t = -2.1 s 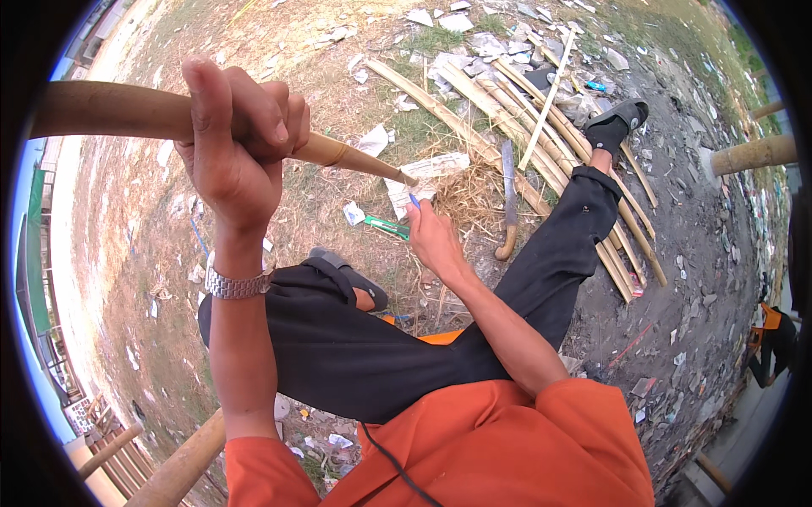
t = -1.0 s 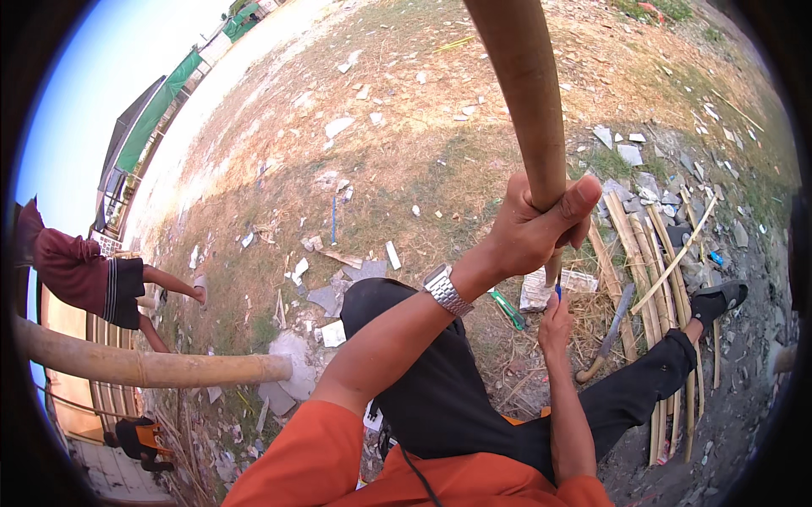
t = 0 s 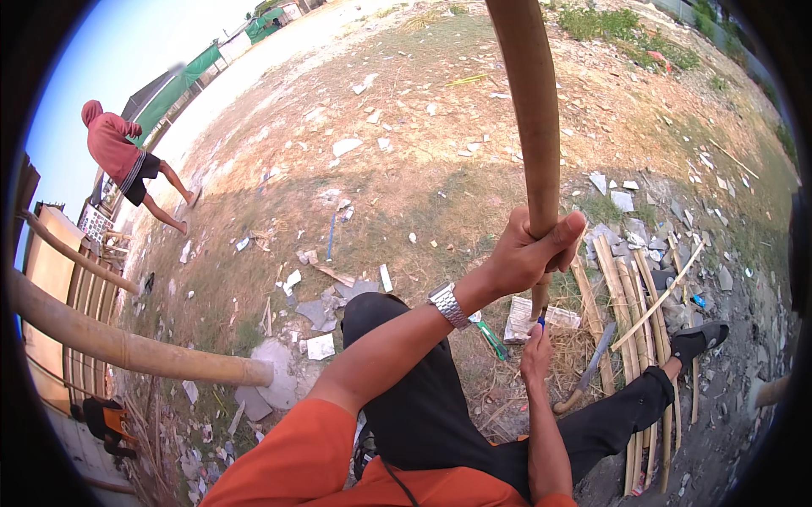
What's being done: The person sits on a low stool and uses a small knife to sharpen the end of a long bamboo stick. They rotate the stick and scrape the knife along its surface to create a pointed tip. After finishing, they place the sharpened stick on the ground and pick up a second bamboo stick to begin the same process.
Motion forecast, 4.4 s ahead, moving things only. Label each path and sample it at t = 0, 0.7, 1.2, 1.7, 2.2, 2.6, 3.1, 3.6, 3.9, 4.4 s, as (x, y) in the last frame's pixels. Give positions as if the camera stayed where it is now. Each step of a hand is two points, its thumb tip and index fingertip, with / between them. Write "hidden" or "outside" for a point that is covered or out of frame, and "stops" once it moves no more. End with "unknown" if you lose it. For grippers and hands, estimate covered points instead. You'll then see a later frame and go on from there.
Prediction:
long bamboo stick: (542, 193) (555, 189) (568, 188) (545, 200) (517, 218) (517, 219) (517, 219) (510, 209) (515, 210) (515, 214)
small blue-handled knife: (542, 321) (544, 322) (547, 325) (549, 328) (548, 331) (543, 329) (543, 332) (539, 322) (544, 330) (560, 336)
left hand: (576, 213)/(560, 264) (584, 221)/(564, 264) (596, 227)/(571, 271) (581, 236)/(563, 276) (532, 211)/(538, 265) unknown
right hand: (542, 326)/(534, 335) (541, 328)/(538, 333) (549, 331)/(541, 339) (549, 331)/(543, 341) (547, 334)/(543, 342) (546, 332)/(541, 343) (544, 334)/(539, 345) (541, 328)/(537, 338) (541, 332)/(547, 343) (558, 336)/(558, 349)

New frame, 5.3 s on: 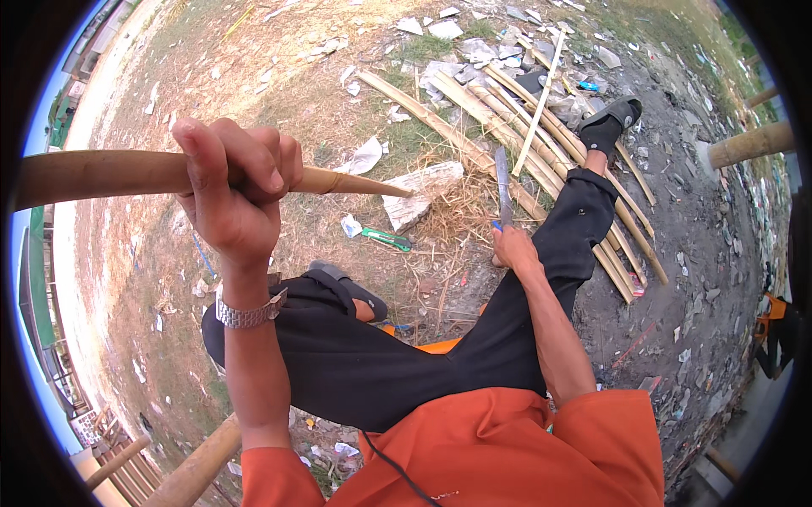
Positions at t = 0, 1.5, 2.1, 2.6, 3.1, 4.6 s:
long bamboo stick: (160, 172) (171, 184) (177, 193) (188, 189) (180, 193) (184, 210)
small blue-handled knife: (497, 226) (378, 208) (429, 251) (395, 216) (377, 214) (382, 221)
left hand: (165, 144)/(243, 183) (183, 175)/(267, 207) (217, 177)/(270, 218) (231, 180)/(284, 223) (216, 186)/(282, 232) (198, 213)/(287, 238)
right hand: (488, 226)/(494, 232) (383, 228)/(398, 231) (428, 254)/(436, 255) (394, 228)/(405, 227) (380, 231)/(393, 231) (386, 240)/(398, 237)

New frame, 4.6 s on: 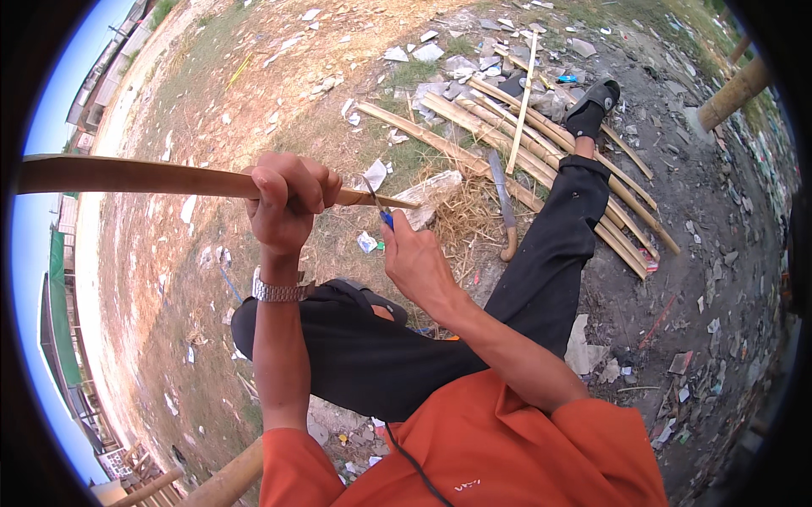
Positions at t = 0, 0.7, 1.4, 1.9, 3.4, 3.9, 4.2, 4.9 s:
long bamboo stick: (228, 184) (232, 191) (209, 180) (213, 158) (215, 184) (223, 167) (220, 149) (245, 120)
small blue-handled knife: (386, 217) (405, 213) (378, 203) (399, 196) (410, 210) (430, 221) (401, 208) (432, 201)
left hand: (240, 179)/(301, 210) (237, 184)/(304, 210) (219, 166)/(279, 195) (214, 147)/(271, 175) (225, 177)/(292, 212) (225, 161)/(294, 187) (213, 148)/(279, 177) (251, 124)/(295, 160)
right hand: (391, 232)/(402, 230) (404, 222)/(413, 222) (389, 215)/(397, 216) (401, 216)/(407, 214) (413, 215)/(421, 232) (428, 221)/(431, 241) (406, 202)/(406, 229) (424, 217)/(433, 233)

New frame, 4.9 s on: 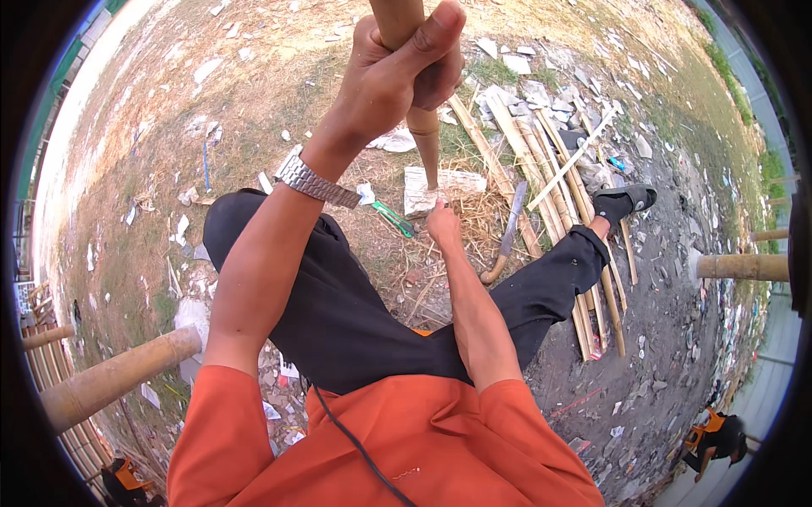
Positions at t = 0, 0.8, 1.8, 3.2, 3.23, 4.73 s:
long bamboo stick: (398, 15) (392, 88) outside (330, 7) (331, 10) (336, 35)
small blue-handled knife: (440, 194) (427, 184) (408, 166) (433, 196) (431, 191) (442, 229)
left hand: (409, 24)/(411, 90) outside/(368, 42) outside/(382, 45) outside/(370, 66) outside/(371, 67) (354, 30)/(386, 107)
right hand: (427, 205)/(425, 224) (430, 189)/(421, 208) (417, 170)/(405, 189) (431, 199)/(422, 216) (433, 195)/(423, 212) (443, 224)/(441, 239)

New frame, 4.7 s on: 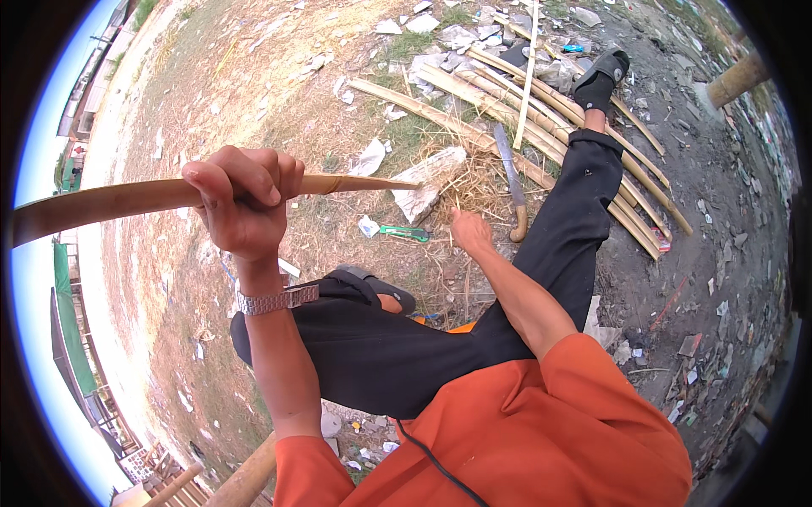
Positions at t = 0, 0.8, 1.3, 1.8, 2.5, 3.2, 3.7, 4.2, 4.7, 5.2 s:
long bamboo stick: (170, 194) (158, 192) (171, 198) (163, 170) (164, 200) (162, 177) (175, 175) (194, 177) (192, 184) (191, 190)
small blue-handled knife: (455, 209) (402, 192) (407, 190) (459, 203) (435, 230) (366, 185) (384, 186) (398, 192) (377, 198) (397, 197)
left hand: (176, 180)/(256, 197) (168, 185)/(249, 206) (178, 189)/(260, 213) (169, 157)/(242, 180) (166, 208)/(251, 220) (169, 137)/(232, 167) (185, 140)/(248, 176) (213, 150)/(266, 186) (226, 152)/(265, 187) (203, 156)/(256, 189)
right hand: (453, 205)/(461, 218) (408, 194)/(414, 212) (410, 195)/(418, 212) (458, 204)/(459, 216) (430, 218)/(439, 233) (370, 192)/(376, 213) (387, 189)/(395, 212) (405, 203)/(412, 229) (386, 206)/(392, 233) (401, 199)/(409, 225)

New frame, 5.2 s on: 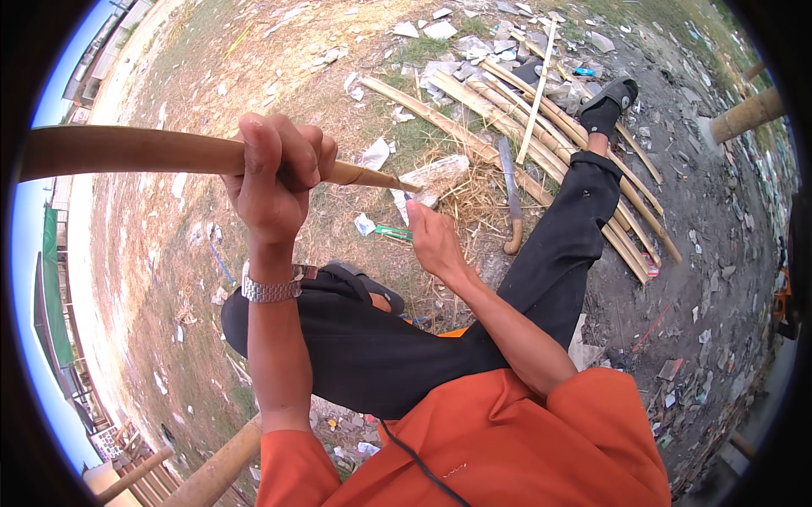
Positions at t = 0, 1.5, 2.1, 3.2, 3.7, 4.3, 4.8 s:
long bamboo stick: (213, 155) (193, 137) (190, 128) (215, 141) (182, 140) (210, 155) (186, 135)
small blue-handled knife: (407, 196) (414, 188) (412, 183) (424, 185) (429, 192) (448, 195) (408, 185)
left hand: (234, 120)/(282, 164) (224, 113)/(267, 160) (199, 102)/(256, 147) (222, 114)/(286, 159) (203, 110)/(252, 150) (236, 125)/(281, 168) (194, 105)/(250, 152)
right hand: (412, 198)/(414, 226) (416, 194)/(419, 213) (416, 188)/(418, 209) (425, 186)/(431, 202) (425, 177)/(430, 191) (447, 198)/(453, 204) (413, 193)/(415, 206)

